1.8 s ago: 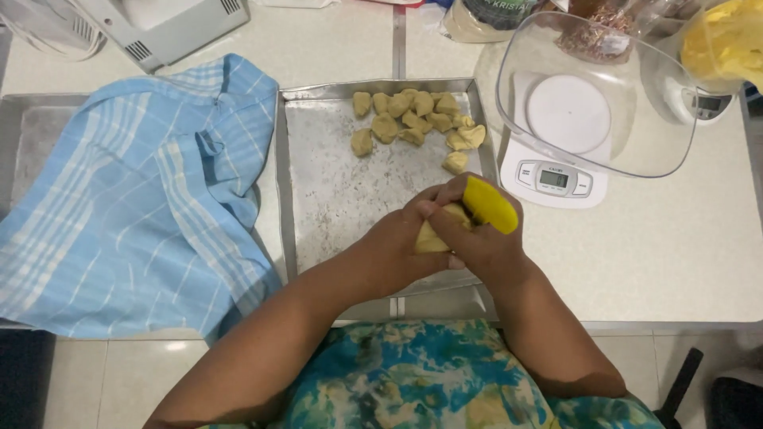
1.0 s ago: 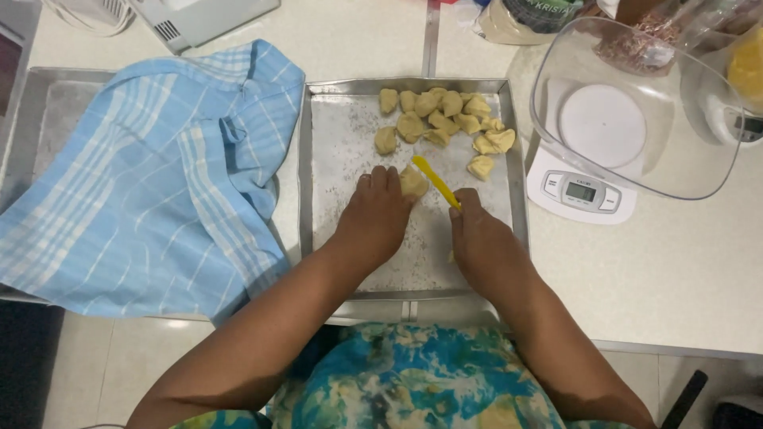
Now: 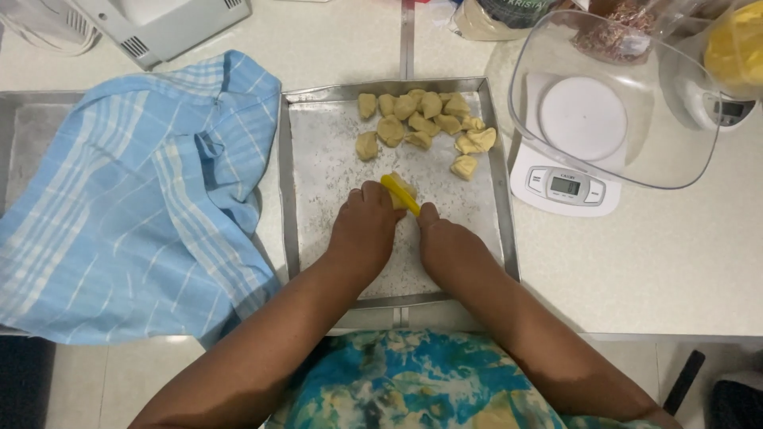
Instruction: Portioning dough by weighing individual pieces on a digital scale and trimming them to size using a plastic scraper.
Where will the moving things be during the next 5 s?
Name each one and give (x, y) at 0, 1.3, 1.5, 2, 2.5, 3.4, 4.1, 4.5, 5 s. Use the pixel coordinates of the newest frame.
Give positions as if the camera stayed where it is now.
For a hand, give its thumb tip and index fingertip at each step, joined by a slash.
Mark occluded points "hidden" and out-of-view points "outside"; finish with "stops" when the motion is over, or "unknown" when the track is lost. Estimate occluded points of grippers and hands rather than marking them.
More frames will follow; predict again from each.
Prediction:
yellow plastic scraper: (402, 194) (416, 211) (419, 217) (464, 187) (505, 157) (438, 164) (399, 199) (392, 193) (408, 208)
large dough lump: (396, 199) (380, 191) (349, 175) (321, 181) stops
small dough piece: hidden (400, 183) (400, 183) (406, 193) (431, 201) (394, 196) (388, 199) stops
left hand: (402, 211)/(376, 197) (388, 195)/(367, 185) (353, 183)/(337, 155) (395, 195)/(406, 183) (424, 209)/(424, 196) (392, 214)/(380, 196) (390, 211)/(380, 195) stops
right hand: (424, 230)/(424, 230) (446, 259)/(444, 247) (455, 261)/(451, 250) (463, 215)/(470, 228) (434, 206)/(437, 195) (448, 198)/(449, 193) (424, 237)/(423, 232) (415, 230)/(416, 222) (434, 254)/(435, 241)

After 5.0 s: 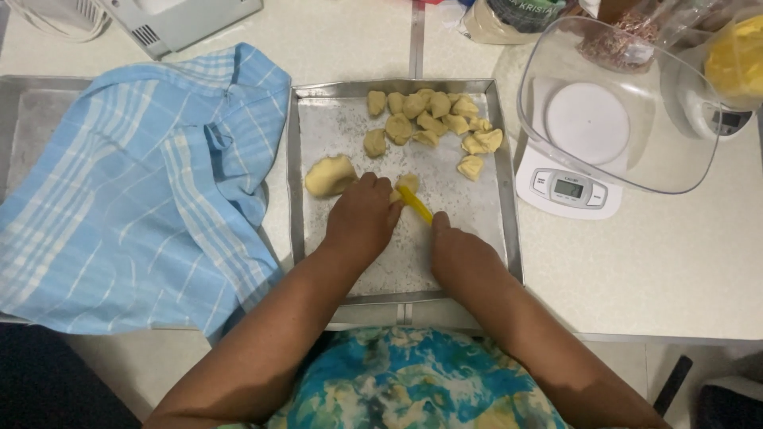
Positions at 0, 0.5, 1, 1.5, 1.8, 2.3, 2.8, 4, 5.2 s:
yellow plastic scraper: (416, 205) (408, 204) (395, 208) (386, 200) (410, 225) (404, 166) (675, 32) (663, 63) (465, 97)
small dough piece: (408, 182) (408, 182) (408, 182) (408, 182) (408, 182) (406, 178) (610, 101) (592, 133) (475, 137)
small dough piece: (395, 195) (386, 205) (383, 206) (380, 208) (379, 209) (382, 212) hidden hidden hidden
left hand: (395, 206)/(383, 193) (383, 214)/(373, 198) (382, 212)/(373, 205) (379, 210)/(371, 205) (379, 210)/(369, 201) (383, 229)/(374, 203) (389, 238)/(381, 206) stops
right hand: (442, 251)/(442, 238) (436, 252)/(433, 238) (416, 262)/(417, 242) (407, 246)/(409, 227) (439, 273)/(439, 256) (414, 185)/(408, 169) (622, 96)/(637, 91) (658, 104)/(651, 111) (487, 132)/(483, 113)

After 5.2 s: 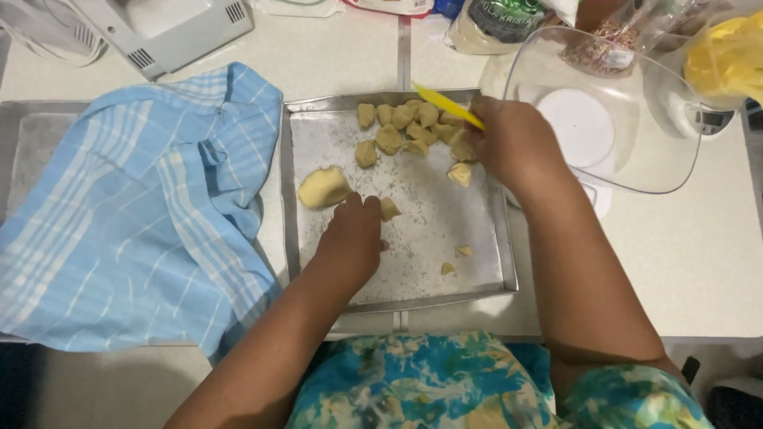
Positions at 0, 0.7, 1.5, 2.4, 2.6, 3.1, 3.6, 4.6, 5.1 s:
yellow plastic scraper: (451, 107) (397, 164) (645, 56) (626, 71) (619, 75) (588, 105) (505, 68) (476, 206) (499, 210)
small dough piece: (463, 145) (454, 149) (445, 153) stops
small dough piece: (389, 209) (406, 194) (578, 142) (578, 142) (578, 142) (577, 143) (498, 106) (456, 136) (456, 136)
small dough piece: hidden hidden hidden hidden hidden hidden hidden (450, 255) (448, 231)
left hand: (381, 246)/(371, 216) (381, 246)/(368, 222) (381, 247)/(374, 221) (381, 247)/(374, 222) (381, 247)/(374, 221) (382, 246)/(375, 225) (367, 241)/(373, 225) (450, 265)/(455, 246) (457, 228)/(462, 210)
right hand: (473, 141)/(469, 122) (420, 201)/(415, 184) (636, 97)/(635, 104) (625, 105)/(626, 119) (620, 110)/(624, 120) (586, 138)/(595, 142) (504, 110)/(515, 93) (475, 240)/(485, 242) (461, 237)/(464, 222)

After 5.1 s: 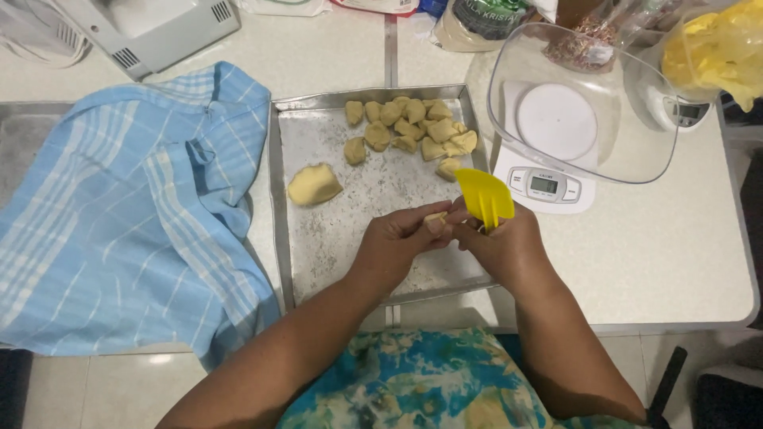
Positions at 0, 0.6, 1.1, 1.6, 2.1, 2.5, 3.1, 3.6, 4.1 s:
yellow plastic scraper: (485, 200) (433, 206) (577, 66) (621, 45) (614, 58) (606, 65) (543, 120) (435, 177) (398, 201)
large dough lump: (314, 185) (314, 185) (314, 185) (314, 185) (314, 185) (314, 185) (322, 177) (372, 193) (383, 203)
small dough piece: (436, 222) (433, 228) (564, 127) (560, 132) stops
left hand: (444, 219)/(450, 202) (435, 234)/(414, 173) (406, 248)/(382, 216) (403, 254)/(380, 217) (404, 254)/(382, 215) (402, 250)/(382, 215) (330, 189)/(320, 176) (380, 201)/(368, 175) (385, 217)/(373, 199)
right hand: (449, 227)/(451, 213) (447, 234)/(434, 220) (570, 132)/(580, 127) (616, 87)/(624, 105) (611, 98)/(614, 113) (608, 98)/(608, 113) (537, 136)/(545, 138) (454, 214)/(450, 208) (420, 234)/(422, 231)

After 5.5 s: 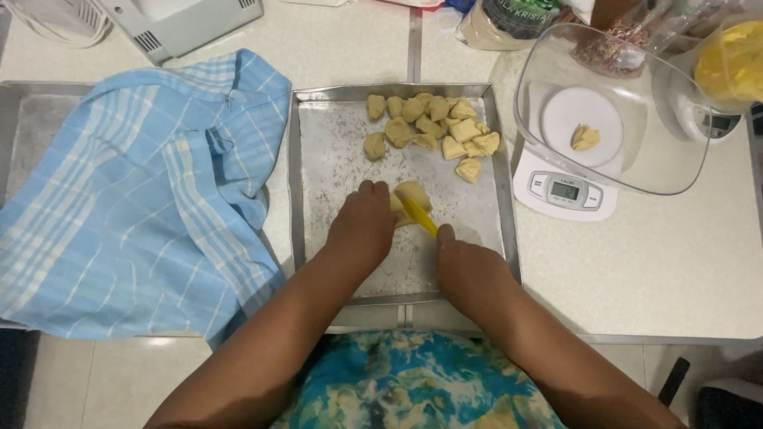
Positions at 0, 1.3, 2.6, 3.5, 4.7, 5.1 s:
yellow plastic scraper: (418, 214) (507, 193) (486, 168) (470, 162) (424, 179) (412, 166)
large dough lump: (395, 207) (343, 182) stops
small dough piece: (414, 194) (451, 212) (437, 206) (426, 198) (413, 177) (412, 178)
left hand: (394, 214)/(378, 196) (458, 221)/(445, 206) (429, 214)/(433, 199) (419, 195)/(420, 187) (408, 190)/(402, 179) (407, 190)/(402, 178)
right hand: (446, 266)/(449, 247) (444, 224)/(450, 192) (447, 212)/(444, 197) (441, 215)/(439, 184) (444, 209)/(443, 208) (432, 196)/(431, 186)

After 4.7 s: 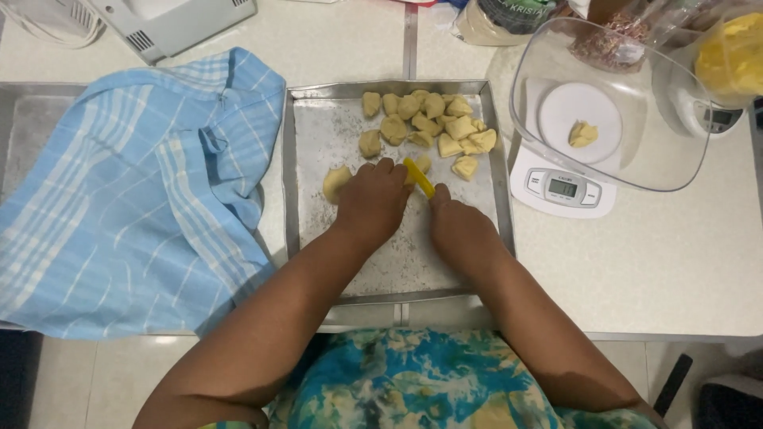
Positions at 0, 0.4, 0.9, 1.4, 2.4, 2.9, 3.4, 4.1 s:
yellow plastic scraper: (420, 178) (407, 165) (432, 184) (403, 189) (424, 209) (623, 77) (601, 77) (546, 125)
small dough piece: (583, 133) (583, 133) (583, 133) (583, 133) (583, 133) (583, 133) (581, 132) (522, 177)
small dough piece: (409, 175) (409, 177) (395, 188) (393, 188) (390, 188) (388, 203) (402, 201) (394, 182)
left hand: (404, 189)/(398, 178) (403, 189)/(397, 177) (375, 196)/(379, 166) (391, 197)/(383, 188) (388, 193)/(379, 190) (398, 213)/(392, 187) (409, 216)/(405, 197) (402, 190)/(398, 175)
right hand: (439, 208)/(439, 206) (428, 195)/(427, 184) (457, 221)/(453, 215) (421, 225)/(423, 222) (451, 245)/(451, 237) (610, 126)/(614, 122) (590, 137)/(600, 132) (537, 172)/(530, 165)

